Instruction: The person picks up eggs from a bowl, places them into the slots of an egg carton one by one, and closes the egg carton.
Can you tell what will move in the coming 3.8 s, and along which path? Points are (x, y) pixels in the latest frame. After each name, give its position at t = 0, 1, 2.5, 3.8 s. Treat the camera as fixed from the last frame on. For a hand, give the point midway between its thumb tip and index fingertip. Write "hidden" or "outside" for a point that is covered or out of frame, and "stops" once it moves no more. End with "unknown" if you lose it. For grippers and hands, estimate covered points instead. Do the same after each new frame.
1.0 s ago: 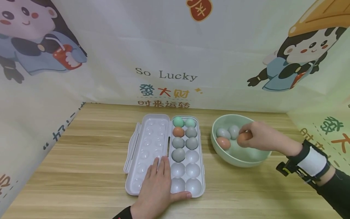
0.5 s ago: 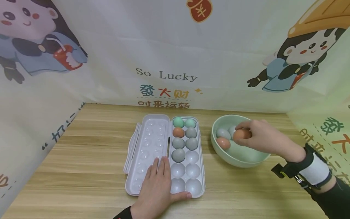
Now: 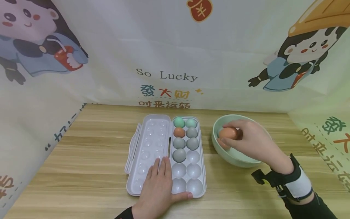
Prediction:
brown egg: (228, 135) (198, 155) (192, 156) (192, 156)
right hand: (215, 133) (192, 153) (187, 156) (187, 154)

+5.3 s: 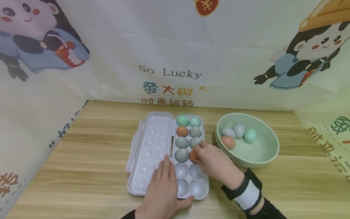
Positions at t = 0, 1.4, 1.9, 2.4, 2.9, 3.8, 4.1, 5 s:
right hand: (190, 154) (230, 132) (230, 137) (224, 143) (219, 144) stops

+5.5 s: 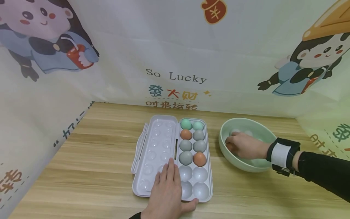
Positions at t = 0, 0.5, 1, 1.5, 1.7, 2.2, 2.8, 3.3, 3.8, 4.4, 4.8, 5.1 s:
brown egg: (231, 146) (232, 146) (233, 143) (235, 139) (235, 136) (238, 125) (242, 117) (234, 129) (215, 149) (193, 165) (189, 169) (187, 172)
right hand: (221, 146) (221, 144) (222, 142) (225, 138) (225, 136) (226, 125) (227, 118) (224, 127) (205, 147) (185, 162) (182, 166) (181, 169)

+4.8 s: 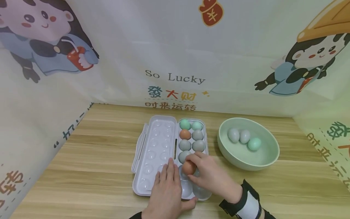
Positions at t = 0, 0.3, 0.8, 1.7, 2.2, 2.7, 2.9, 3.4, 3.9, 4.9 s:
right hand: (181, 166) (181, 168) (179, 169) (190, 158) (207, 144) (224, 130) (229, 126) (233, 133) (234, 136) (233, 137)

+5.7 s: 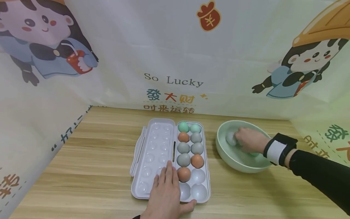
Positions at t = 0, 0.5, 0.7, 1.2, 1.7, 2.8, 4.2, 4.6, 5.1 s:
gray egg: (239, 137) (242, 133) (243, 131) (244, 128) (238, 130) (213, 152) (201, 172) (199, 175) (198, 175)
right hand: (233, 142) (233, 135) (232, 132) (233, 128) (227, 129) (205, 150) (195, 168) (193, 169) (192, 169)

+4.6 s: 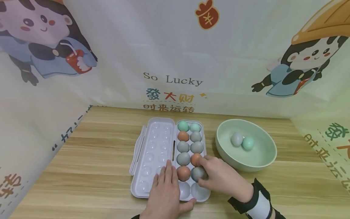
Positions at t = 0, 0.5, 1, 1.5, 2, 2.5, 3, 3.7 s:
left hand: (179, 177) (179, 178) (177, 179) (175, 178) (171, 173) (173, 177) unknown
right hand: (193, 168) (191, 168) (191, 168) (192, 168) (195, 167) (226, 138) (238, 135) (228, 134)

